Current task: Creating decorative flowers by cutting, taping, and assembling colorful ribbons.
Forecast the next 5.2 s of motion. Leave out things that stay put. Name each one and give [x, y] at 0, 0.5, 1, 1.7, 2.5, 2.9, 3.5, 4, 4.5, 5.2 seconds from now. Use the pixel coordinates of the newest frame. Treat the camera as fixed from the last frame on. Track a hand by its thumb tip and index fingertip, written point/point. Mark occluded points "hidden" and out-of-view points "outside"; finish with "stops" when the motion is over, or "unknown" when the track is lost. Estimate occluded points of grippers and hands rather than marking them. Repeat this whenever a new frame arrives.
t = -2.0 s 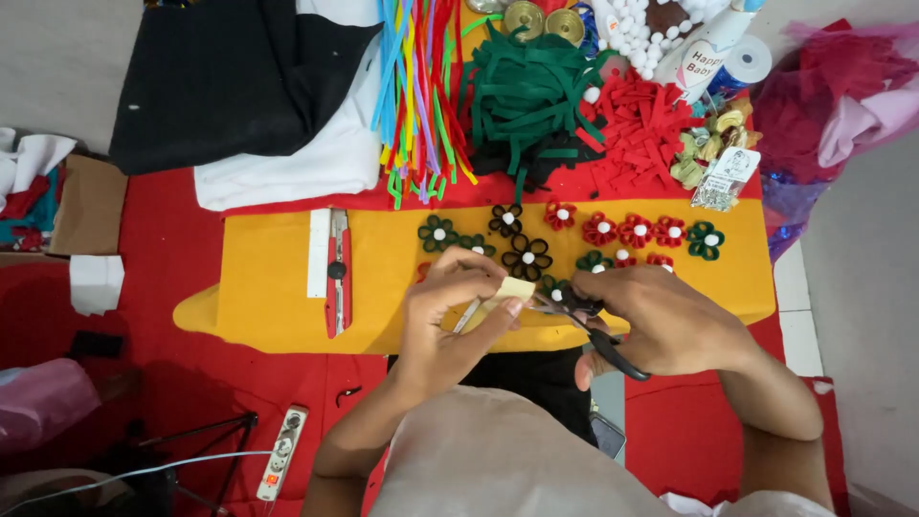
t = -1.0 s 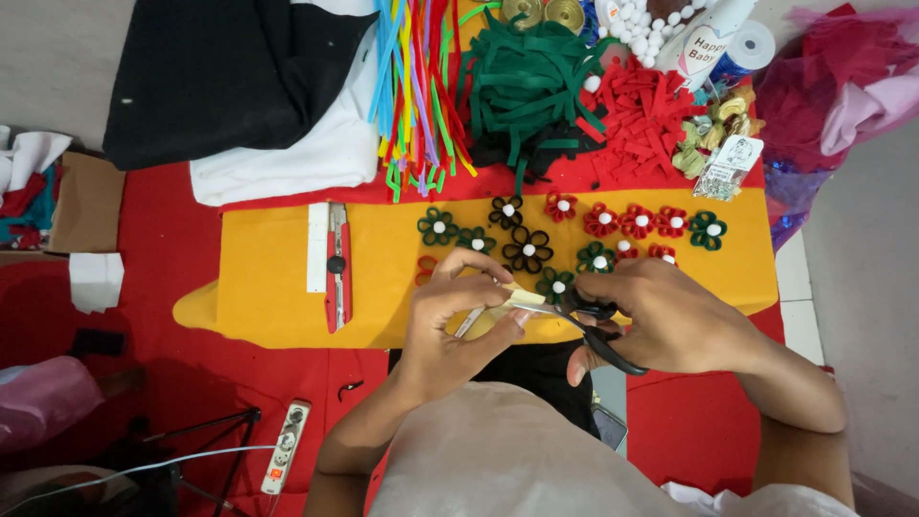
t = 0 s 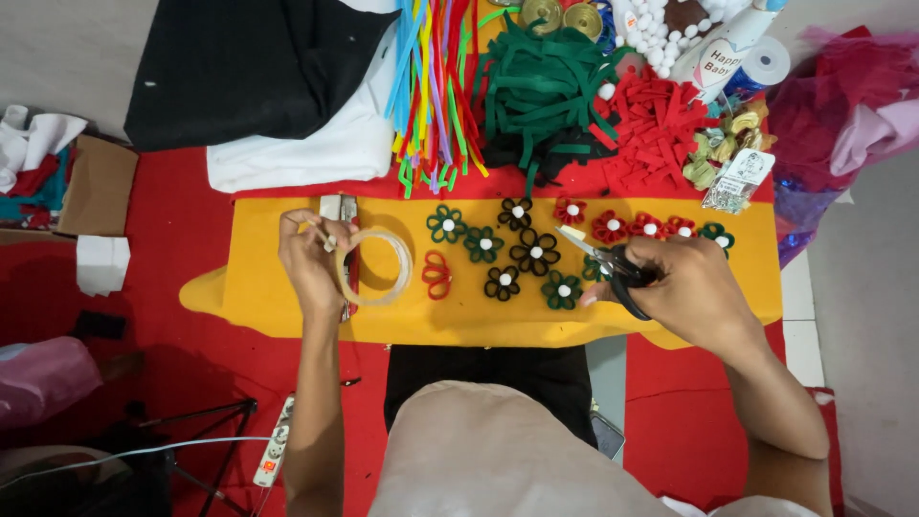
black-handled scissors: [610, 267] [584, 286] [576, 326] [567, 135] stops
small piece of tape: [572, 233] [530, 278] [518, 309] [429, 296] [412, 297] [405, 300] [417, 294] [415, 291] hidden hidden
red ribbon strip: hidden hidden hidden hidden hidden hidden hidden hidden [611, 144] [642, 184]
left hand: [309, 226]/[315, 216] [463, 273]/[461, 249] [514, 312]/[518, 310] [427, 297]/[435, 286] [407, 299]/[411, 285] [400, 304]/[402, 287] [410, 297]/[412, 281] [410, 295]/[410, 279] [531, 253]/[534, 229] [635, 193]/[630, 130]
right hand: [604, 285]/[635, 287] [590, 308]/[612, 299] [587, 351]/[591, 321] [582, 152]/[586, 132] [698, 102]/[700, 105] [674, 177]/[686, 172] [715, 151]/[711, 135] [696, 114]/[700, 94] [632, 147]/[647, 132] [689, 160]/[707, 158]

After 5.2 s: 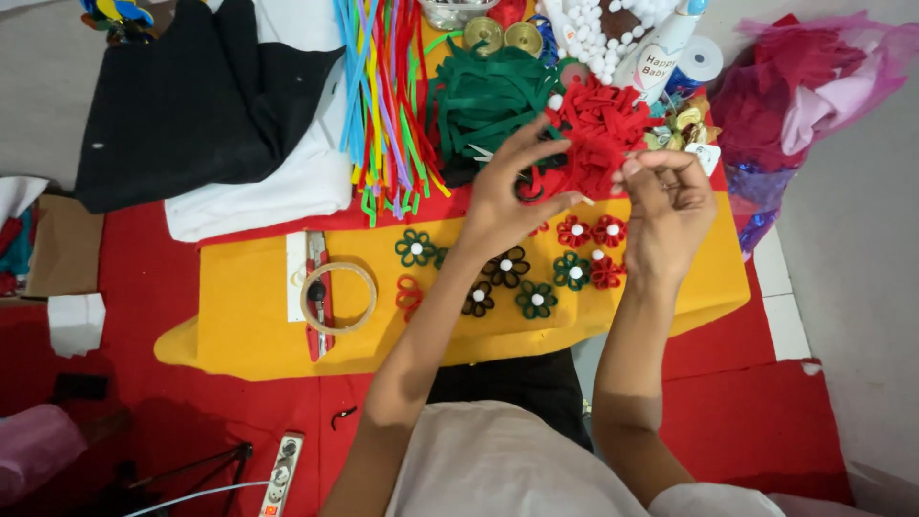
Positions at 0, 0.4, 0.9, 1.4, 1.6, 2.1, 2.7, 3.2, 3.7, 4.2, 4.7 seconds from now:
small piece of tape: hidden hidden hidden [494, 306] [497, 324] [501, 325] [500, 304] [513, 303] [524, 302] [505, 299] [497, 304]
red ribbon strip: [592, 190] [544, 194] [526, 224] [520, 315] [513, 322] [512, 322] [497, 294] [504, 296] [495, 291] [505, 321] [502, 321]
left hand: [584, 200]/[570, 141] [514, 189]/[513, 178] [477, 218]/[479, 211] [498, 300]/[501, 279] [501, 314]/[503, 263] [507, 313]/[500, 278] [504, 300]/[491, 286] [496, 290]/[484, 275] [488, 285]/[482, 271] [500, 313]/[486, 280] [495, 306]/[476, 281]
right hand: [632, 163]/[647, 159] [575, 199]/[593, 190] [571, 221]/[605, 233] [528, 276]/[549, 260] [508, 294]/[532, 267] [498, 294]/[521, 274] [499, 298]/[507, 297] [505, 328]/[513, 325] [511, 304]/[517, 296] [510, 301]/[514, 300] [508, 299]/[498, 300]

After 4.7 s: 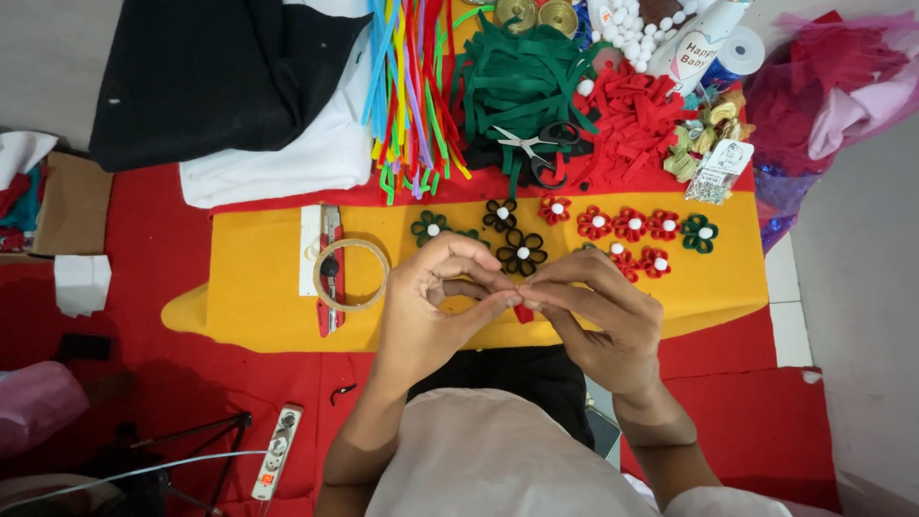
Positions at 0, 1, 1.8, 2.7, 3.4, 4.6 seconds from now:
left hand: [518, 295]/[500, 268] [522, 300]/[498, 280] [514, 288]/[490, 273] [524, 293]/[497, 278] [534, 312]/[501, 296] [518, 300]/[533, 295]
right hand: [531, 288]/[522, 289] [536, 284]/[537, 289] [525, 291]/[522, 290] [531, 296]/[530, 298] [534, 304]/[538, 307] [532, 298]/[532, 298]

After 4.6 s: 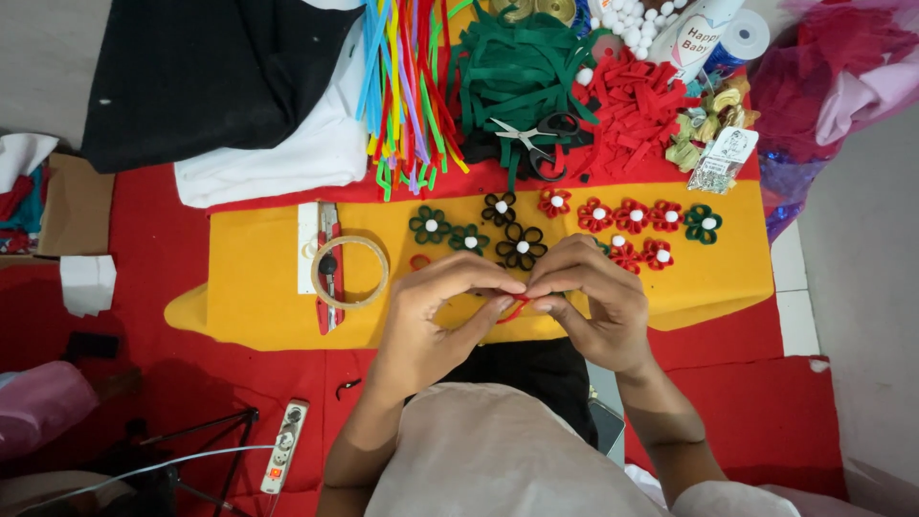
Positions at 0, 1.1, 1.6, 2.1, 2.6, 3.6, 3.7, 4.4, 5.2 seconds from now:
red ribbon strip: [513, 307] [493, 297] [420, 285] [442, 286] [442, 286] [433, 283] [433, 283] [439, 285] [440, 285]
left hand: [511, 294]/[526, 289] [487, 290]/[489, 266] [418, 286]/[416, 276] [433, 287]/[432, 278] [410, 314]/[408, 266] [411, 302]/[418, 259] [411, 302]/[417, 258] [411, 303]/[424, 257] [408, 279]/[395, 283]
right hand: [527, 292]/[526, 292] [508, 278]/[505, 278] [474, 277]/[466, 265] [442, 275]/[451, 281] [444, 277]/[458, 283] [432, 272]/[444, 277] [432, 272]/[444, 276] [446, 295]/[449, 283] [483, 261]/[478, 248]

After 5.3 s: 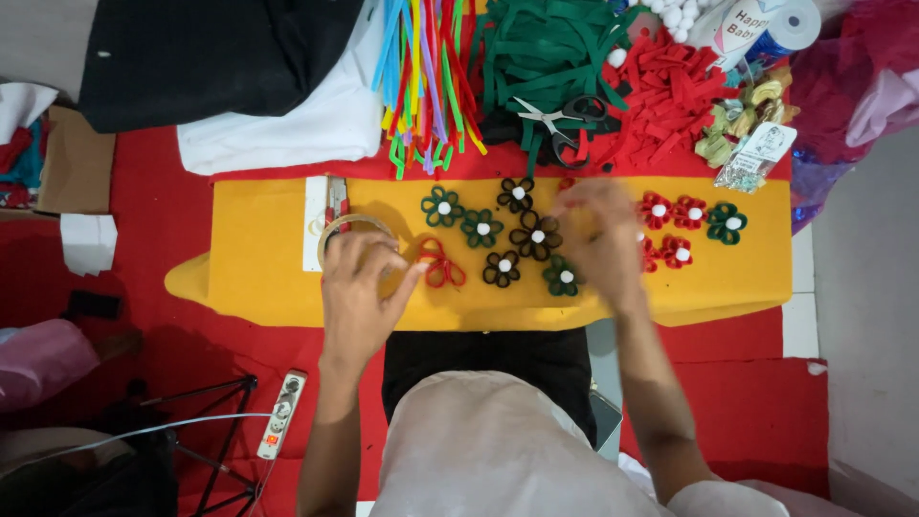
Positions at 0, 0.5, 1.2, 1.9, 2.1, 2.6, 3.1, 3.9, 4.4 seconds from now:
red ribbon strip: hidden hidden hidden hidden hidden [712, 76] [682, 92] [803, 25] [720, 106]
left hand: [423, 265]/[401, 272] [392, 271]/[378, 261] [397, 273]/[384, 260] [398, 271]/[385, 256] [394, 263]/[380, 249] [426, 265]/[410, 242] [429, 272]/[414, 246] [478, 263]/[466, 233] [525, 260]/[523, 221]
right hand: [558, 211]/[555, 204] [732, 99]/[739, 67] [783, 87]/[758, 60] [705, 68]/[708, 82] [695, 93]/[706, 90] [699, 83]/[728, 71] [676, 96]/[683, 82] [814, 12]/outside [723, 103]/[737, 90]

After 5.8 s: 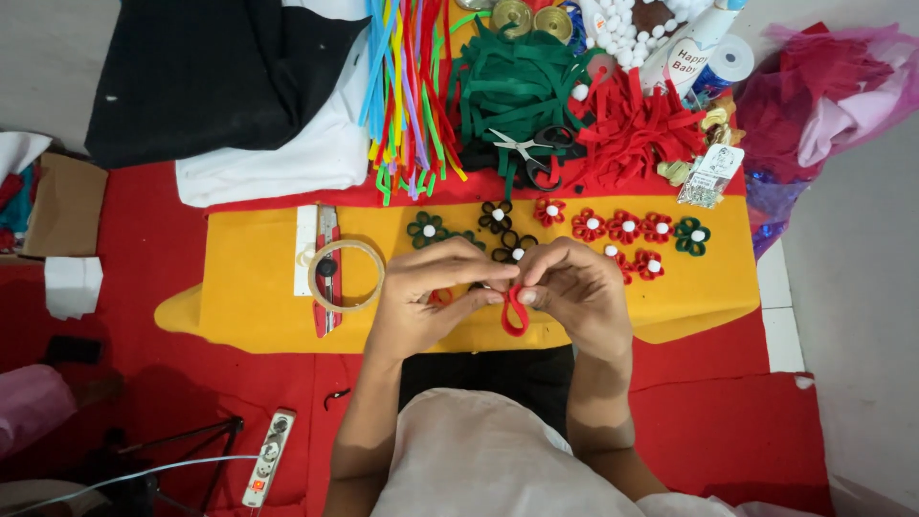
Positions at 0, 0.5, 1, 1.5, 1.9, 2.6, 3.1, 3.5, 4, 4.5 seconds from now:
black-handled scissors: [528, 149] [528, 149] [528, 149] [528, 149] [528, 149] [528, 149] [528, 149] [528, 149] [528, 147] [583, 115]
roll of yellowish tape: [346, 276] [346, 276] [346, 276] [346, 276] [346, 276] [346, 276] [346, 276] [354, 271] [364, 265] [381, 246]
red ribbon strip: [514, 310] [492, 278] [463, 263] [453, 279] [476, 276] [445, 245] [464, 204] stops
left hand: [507, 292]/[514, 271] [475, 260]/[480, 256] [444, 270]/[453, 262] [434, 275]/[435, 279] [455, 282]/[454, 281] [420, 247]/[425, 254] [446, 212]/[447, 215] [416, 274]/[372, 219] [397, 297]/[335, 218] [326, 259]/[373, 220]
right hand: [511, 294]/[524, 285] [503, 298]/[511, 258] [472, 272]/[469, 247] [492, 268]/[490, 247] [460, 288]/[465, 258] [536, 241]/[537, 225] [569, 243]/[566, 230] [585, 235]/[586, 221] [543, 181]/[551, 139] [581, 149]/[591, 117]

